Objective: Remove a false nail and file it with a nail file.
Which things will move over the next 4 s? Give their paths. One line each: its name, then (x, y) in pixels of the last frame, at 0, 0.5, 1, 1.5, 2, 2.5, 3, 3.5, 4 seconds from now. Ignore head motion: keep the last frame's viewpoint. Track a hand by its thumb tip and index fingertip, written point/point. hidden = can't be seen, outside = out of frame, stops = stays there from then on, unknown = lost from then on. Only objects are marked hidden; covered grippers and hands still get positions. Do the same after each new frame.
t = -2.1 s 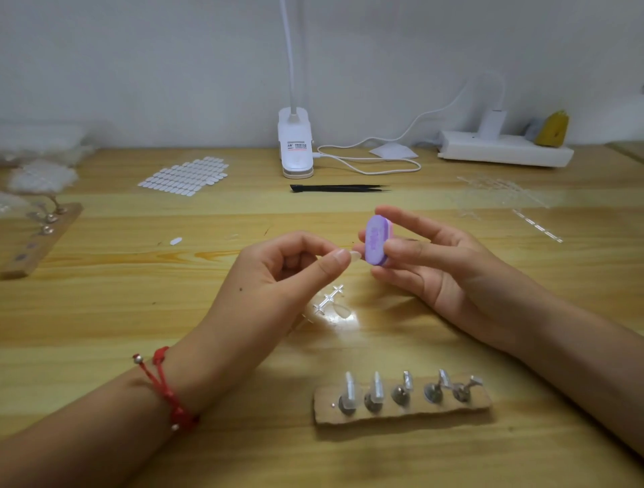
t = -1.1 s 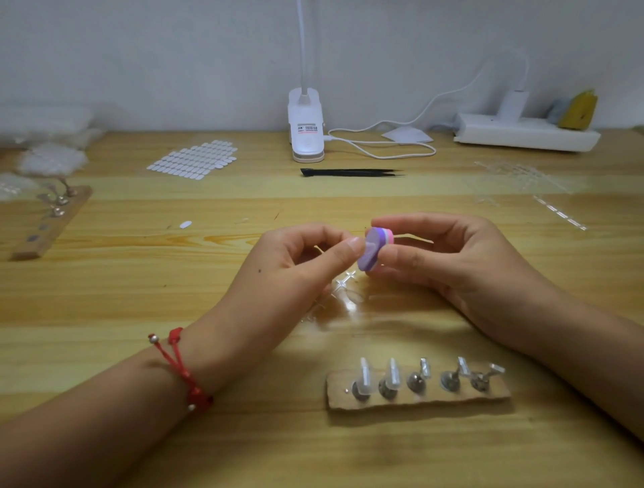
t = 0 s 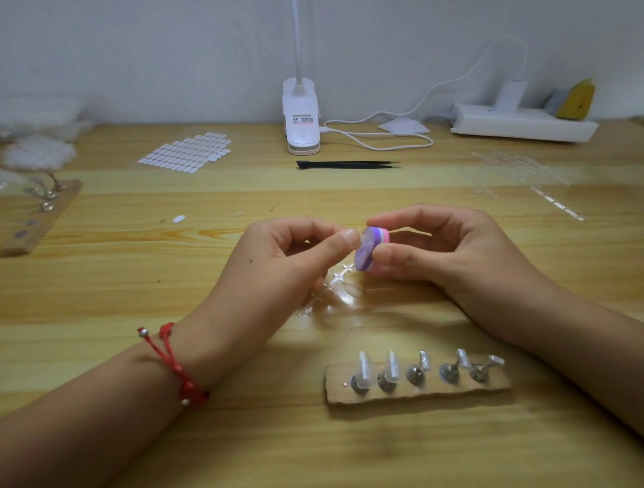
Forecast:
purple and pink oval nail file: (370, 249) (368, 247) (370, 246) (372, 243) (374, 240) (378, 233) (377, 237) (374, 239) (372, 243)
left hand: (361, 232)/(366, 247) (354, 221)/(363, 233) (359, 227)/(362, 240) (362, 229)/(365, 244) (361, 229)/(365, 247) (363, 231)/(364, 249) (361, 230)/(362, 248) (360, 231)/(360, 249) (362, 234)/(363, 256)
right hand: (381, 259)/(363, 232) (379, 261)/(362, 230) (381, 259)/(363, 226) (382, 264)/(364, 224) (384, 263)/(369, 223) (384, 261)/(372, 223) (386, 265)/(375, 225) (386, 269)/(374, 231) (383, 266)/(369, 227)

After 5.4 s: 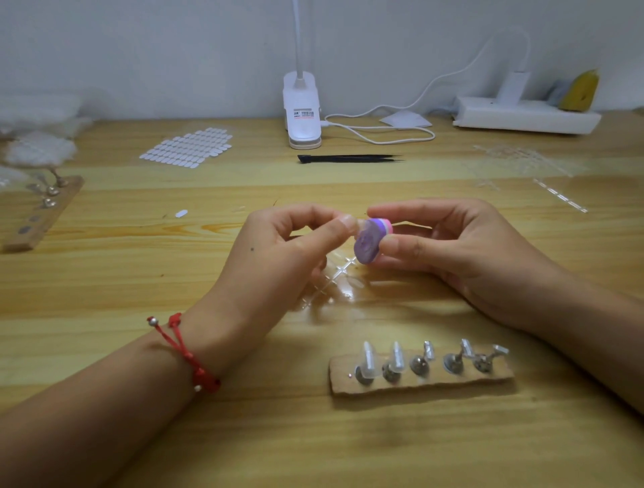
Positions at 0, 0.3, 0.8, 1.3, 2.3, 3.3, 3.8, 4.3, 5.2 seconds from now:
purple and pink oval nail file: (371, 240) (370, 240) (370, 240) (371, 239) (371, 239) (382, 217) (376, 226) (366, 246) (377, 231)
clear false nail: (361, 224) (364, 228) (373, 235) (372, 232) (371, 230) (366, 221) (363, 219) (362, 221) (364, 230)
left hand: (357, 220)/(359, 237) (369, 218)/(365, 243) (371, 225)/(368, 245) (367, 222)/(369, 240) (366, 217)/(365, 235) (360, 212)/(362, 225) (358, 214)/(360, 230) (361, 217)/(361, 234) (362, 222)/(362, 244)
right hand: (393, 251)/(366, 214) (386, 245)/(361, 210) (386, 237)/(357, 209) (386, 235)/(357, 208) (390, 234)/(359, 206) (405, 228)/(381, 209) (398, 231)/(371, 210) (386, 238)/(360, 216) (393, 228)/(369, 210)

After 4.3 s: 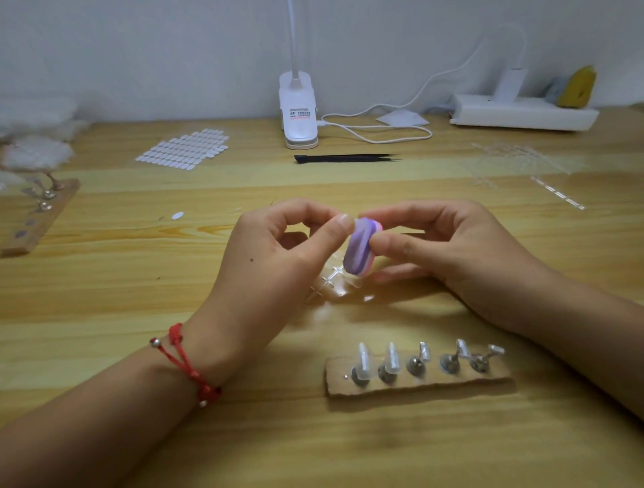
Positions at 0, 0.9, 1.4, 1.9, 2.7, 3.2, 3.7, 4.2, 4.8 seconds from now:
purple and pink oval nail file: (361, 247) (372, 231) (374, 233) (373, 234) (378, 233) (380, 236) (385, 211) (367, 228) (368, 222)
clear false nail: (357, 221) (359, 230) (360, 229) (360, 229) (376, 255) (384, 265) (372, 226) (359, 219) (353, 216)
left hand: (357, 217)/(357, 235) (357, 222)/(358, 244) (364, 223)/(359, 244) (365, 223)/(359, 243) (377, 244)/(371, 262) (379, 252)/(377, 268) (384, 228)/(372, 238) (359, 214)/(360, 229) (348, 211)/(341, 233)
right hand: (381, 238)/(355, 216) (389, 228)/(364, 210) (389, 227)/(363, 212) (391, 227)/(366, 211) (388, 223)/(359, 204) (388, 225)/(358, 211) (409, 202)/(385, 192) (394, 219)/(364, 204) (396, 210)/(371, 191)

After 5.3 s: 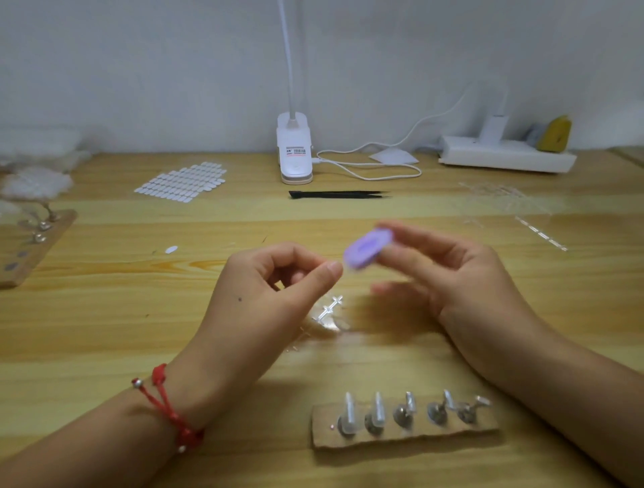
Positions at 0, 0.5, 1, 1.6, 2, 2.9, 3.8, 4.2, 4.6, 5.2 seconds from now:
purple and pink oval nail file: (367, 249) (376, 244) (340, 292) (358, 269) (360, 272) (381, 241) hidden hidden (408, 275) (360, 280)
clear false nail: (344, 266) (333, 256) (341, 263) (335, 260) (345, 272) (355, 288) (367, 283) (368, 278) (347, 254) (350, 257)
left hand: (346, 260)/(342, 279) (333, 252)/(326, 274) (341, 257)/(334, 278) (330, 255)/(331, 272) (342, 267)/(342, 285) (355, 286)/(353, 302) (374, 294)/(367, 305) (385, 303)/(373, 279) (352, 262)/(346, 261) (348, 254)/(345, 267)
right hand: (389, 247)/(367, 227) (398, 245)/(376, 225) (361, 285)/(338, 261) (380, 262)/(358, 247) (379, 263)/(357, 246) (397, 238)/(373, 228) (363, 279)/(361, 293) (365, 282)/(360, 293) (379, 236)/(351, 226) (370, 290)/(345, 247)

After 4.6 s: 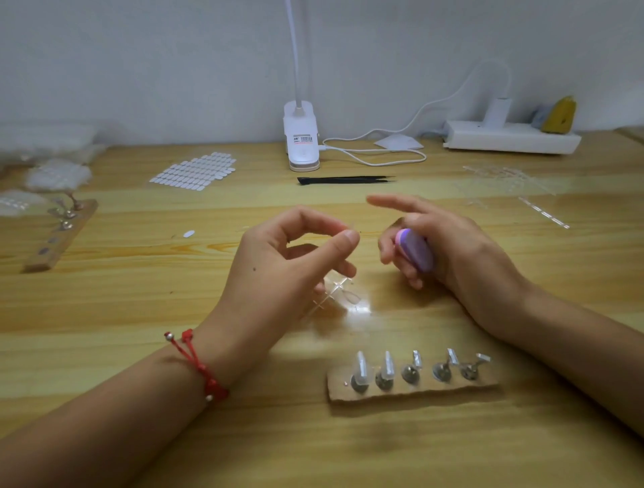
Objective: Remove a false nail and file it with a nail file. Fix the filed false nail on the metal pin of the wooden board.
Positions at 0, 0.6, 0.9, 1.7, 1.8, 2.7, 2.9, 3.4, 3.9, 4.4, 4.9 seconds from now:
purple and pink oval nail file: (415, 250) (370, 254) (380, 244) (378, 248) (380, 243) (414, 287) (422, 282) (427, 254) (427, 253) stops
clear false nail: (357, 230) (360, 234) (367, 241) (372, 247) (376, 258) (367, 263) (371, 256) (413, 350) (416, 356) stops
left hand: (363, 235)/(356, 236) (359, 228)/(356, 242) (366, 238)/(366, 247) (373, 244)/(369, 250) (376, 255)/(372, 260) (384, 278)/(368, 249) (386, 276)/(376, 248) (439, 386)/(431, 348) (444, 390)/(432, 357) (353, 279)/(326, 254) (340, 294)/(328, 293)
right hand: (387, 213)/(360, 205) (380, 261)/(355, 224) (391, 246)/(370, 220) (392, 245)/(371, 221) (390, 242)/(373, 216) (368, 260)/(374, 283) (378, 257)/(371, 271) (399, 230)/(389, 238) (398, 229)/(384, 236) (404, 224)/(392, 229) (386, 227)/(387, 234)

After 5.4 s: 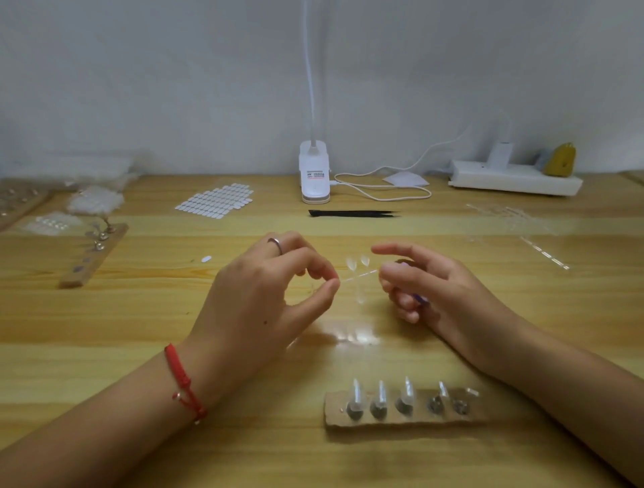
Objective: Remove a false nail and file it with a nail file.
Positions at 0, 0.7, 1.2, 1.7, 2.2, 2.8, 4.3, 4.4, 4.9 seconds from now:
purple and pink oval nail file: (416, 292) (409, 266) (408, 276) (401, 279) (417, 267) (409, 273) (405, 286) (407, 281) (400, 274)
clear plastic strip of false nails: (348, 279) (358, 263) (362, 286) (354, 270) (360, 275) (370, 261) (367, 269) (366, 267) (347, 317)
clear false nail: hidden hidden hidden (338, 257) (356, 279) (349, 281) (357, 292) (355, 287) (345, 272)
left hand: (339, 278)/(334, 281) (352, 271)/(347, 264) (323, 276)/(348, 246) (341, 255)/(346, 265) (360, 284)/(363, 280) (351, 282)/(353, 278) (361, 292)/(360, 300) (365, 291)/(346, 301) (339, 271)/(336, 283)
right hand: (381, 272)/(364, 250) (377, 266)/(369, 240) (375, 285)/(368, 243) (371, 288)/(360, 251) (386, 274)/(379, 240) (372, 280)/(371, 246) (370, 302)/(366, 266) (371, 301)/(365, 265) (395, 272)/(361, 250)

